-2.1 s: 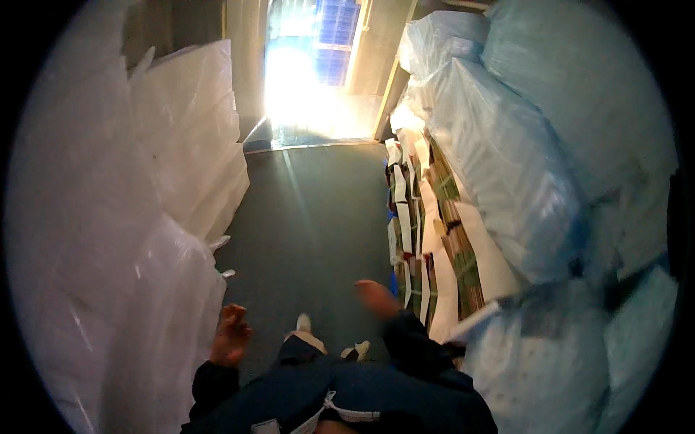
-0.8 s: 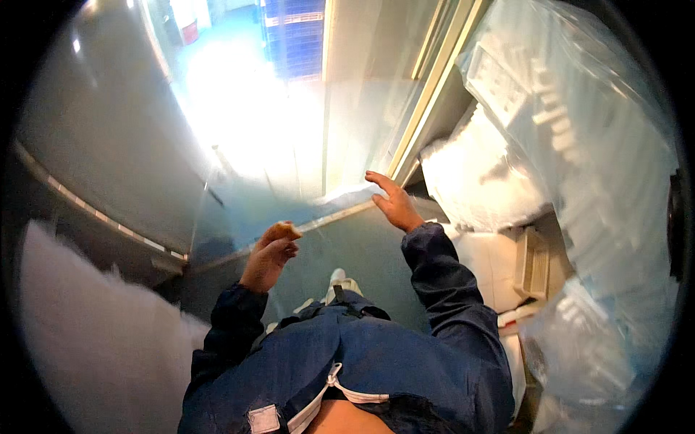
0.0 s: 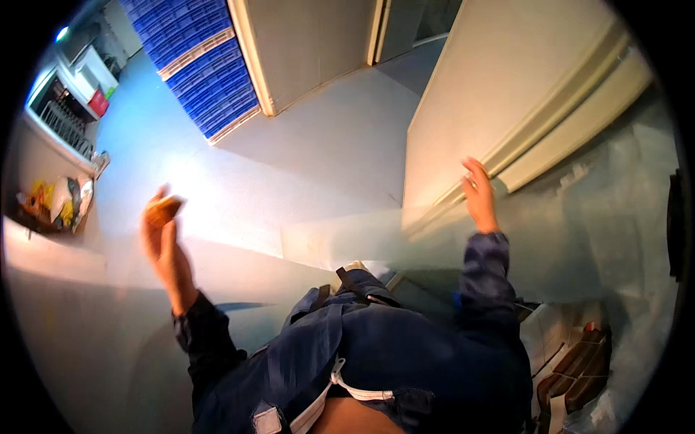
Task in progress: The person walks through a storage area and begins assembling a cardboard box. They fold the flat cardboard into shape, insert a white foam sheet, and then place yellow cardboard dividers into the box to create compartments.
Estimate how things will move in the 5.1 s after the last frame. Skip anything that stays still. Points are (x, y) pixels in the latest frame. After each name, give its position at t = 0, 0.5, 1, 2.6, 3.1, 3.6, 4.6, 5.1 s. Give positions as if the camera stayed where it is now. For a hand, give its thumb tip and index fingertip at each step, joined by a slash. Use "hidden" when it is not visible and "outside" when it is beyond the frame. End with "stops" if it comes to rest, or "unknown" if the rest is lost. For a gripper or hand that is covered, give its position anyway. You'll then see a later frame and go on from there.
piece of bread: (164, 209) (229, 133) (302, 56) (459, 11) (477, 8) (503, 10) (518, 7) (516, 5)
left hand: (172, 224)/(161, 200) (221, 134)/(225, 132) (301, 57)/(302, 56) (458, 10)/(459, 12) (477, 7)/(477, 9) (502, 9)/(502, 10) (518, 6)/(518, 6) (516, 5)/(516, 4)
right hand: (463, 180)/(463, 164) (410, 104)/(407, 98) (405, 81)/(405, 80) (478, 74)/(478, 77) (485, 67)/(486, 69) (505, 61)/(505, 62) (519, 52)/(520, 53) (517, 48)/(517, 49)

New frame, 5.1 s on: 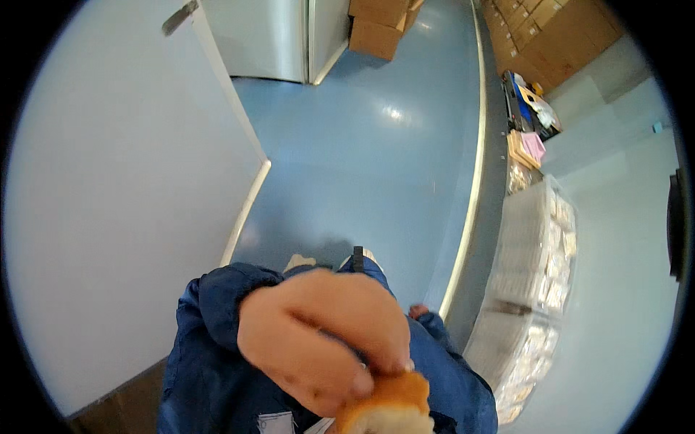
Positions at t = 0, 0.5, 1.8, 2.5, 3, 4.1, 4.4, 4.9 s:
left hand: (358, 417)/(361, 382) outside (175, 80)/(170, 88) (130, 93)/(128, 99) (137, 114)/(137, 120) (59, 105)/(61, 107) (48, 138)/(51, 143) (44, 166)/(47, 168)
right hand: (407, 312)/(408, 313) (424, 149)/(424, 152) (185, 10)/(178, 17) (143, 45)/(139, 48) (140, 56)/(138, 57) (78, 89)/(79, 90) (68, 101)/(68, 102) (53, 130)/(55, 132)

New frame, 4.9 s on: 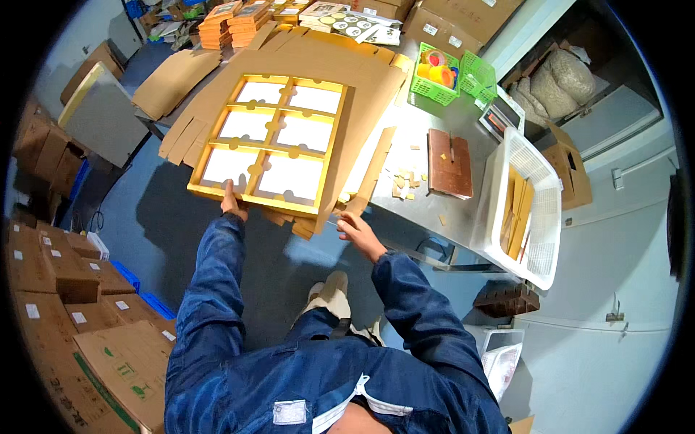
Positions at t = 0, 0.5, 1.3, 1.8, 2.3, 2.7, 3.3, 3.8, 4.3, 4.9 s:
yellow six-compartment box: (271, 141) (314, 146) outside outside outside stops
brown and yellow cardboard box blank: (315, 74) (315, 74) (315, 74) (315, 74) (315, 74) (315, 74) (284, 120) (297, 106) (309, 91) (312, 91)
left hand: (230, 180)/(237, 184) (249, 186)/(264, 187) (457, 357)/(463, 335) (440, 369)/(438, 356) (419, 346)/(431, 343) (265, 237)/(277, 228) (203, 129)/(200, 125) (275, 134)/(280, 117) (273, 133)/(279, 116) (302, 137)/(311, 125)
right hand: (339, 221)/(338, 215) (338, 192)/(349, 190) outside outside (418, 371)/(427, 344) (359, 184)/(364, 175) (379, 159)/(386, 160) (374, 149)/(376, 151) (366, 146)/(375, 154) (363, 147)/(365, 147)

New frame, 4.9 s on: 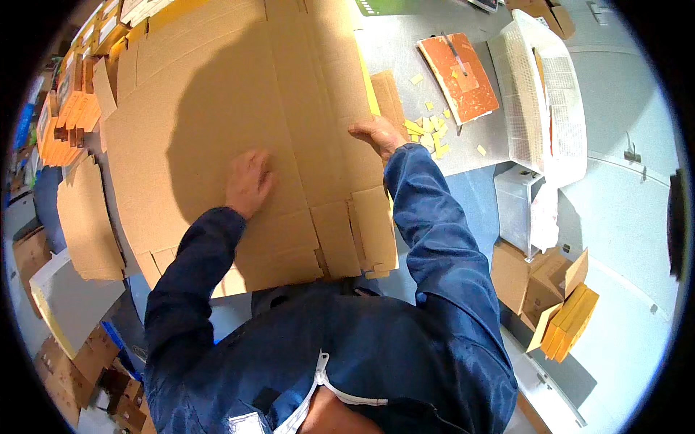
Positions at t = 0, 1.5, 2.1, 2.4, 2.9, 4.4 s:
left hand: (270, 175)/(265, 152) (322, 136)/(321, 118) (329, 141)/(328, 121) (342, 139)/(338, 121) (343, 141)/(343, 135) (388, 152)/(382, 121)
right hand: (351, 128)/(347, 119) (362, 132)/(354, 125) (362, 134)/(364, 122) (368, 133)/(363, 125) (354, 91)/(351, 84) (437, 156)/(439, 141)

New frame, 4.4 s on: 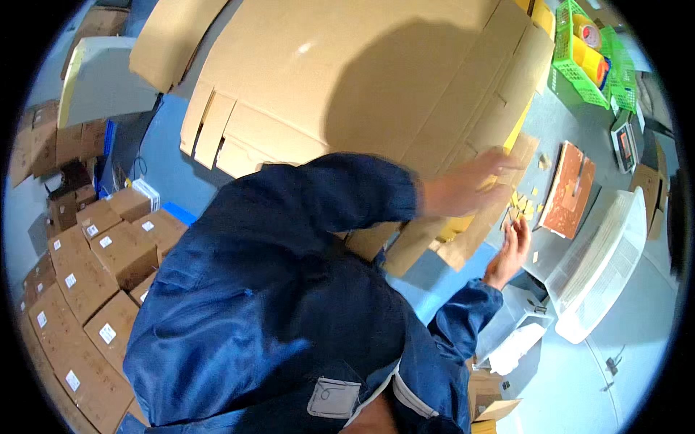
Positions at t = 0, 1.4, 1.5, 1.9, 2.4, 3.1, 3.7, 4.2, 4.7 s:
brown and yellow cardboard box blank: (364, 103) (364, 103) (364, 103) (360, 78) (356, 71) (368, 57) (364, 74) (368, 80) (372, 95)
small cardboard scraps: hidden (314, 176) (316, 175) hidden hidden outside hidden hidden hidden
left hand: (502, 193)/(517, 167) (220, 74)/(221, 72) (220, 64)/(218, 61) (230, 39)/(235, 39) (229, 36)/(240, 40) outside (245, 11)/(254, 12) (238, 22)/(247, 23) (246, 11)/outside
right hand: (514, 229)/(523, 219) (313, 168)/(312, 176) (313, 169)/(311, 176) (294, 105)/(295, 107) (232, 42)/(245, 36) outside (259, 1)/outside (548, 143)/(554, 145) (501, 159)/(516, 162)

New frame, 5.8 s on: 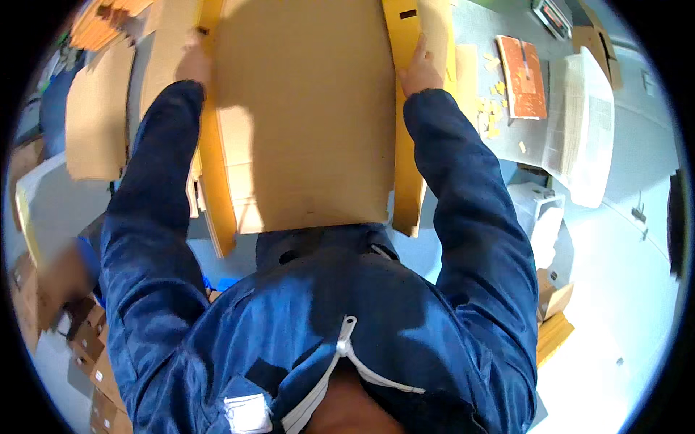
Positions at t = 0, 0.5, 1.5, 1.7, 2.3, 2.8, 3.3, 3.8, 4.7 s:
brown and yellow cardboard box blank: (309, 98) (319, 115) (314, 112) (308, 105) stops
left hand: (215, 60)/(212, 42) (203, 185)/(229, 165) (250, 170)/(249, 164) (254, 164)/(248, 159) (294, 154)/(289, 142) (290, 175)/(292, 168) (283, 175)/(293, 167) (286, 172)/(294, 164) (285, 143)/(287, 131)
right hand: (404, 70)/(425, 42) (430, 189)/(401, 173) (373, 159)/(376, 154) (348, 147)/(352, 141) (344, 154)/(350, 144) (346, 155)/(349, 147) (344, 155)/(345, 149) stops

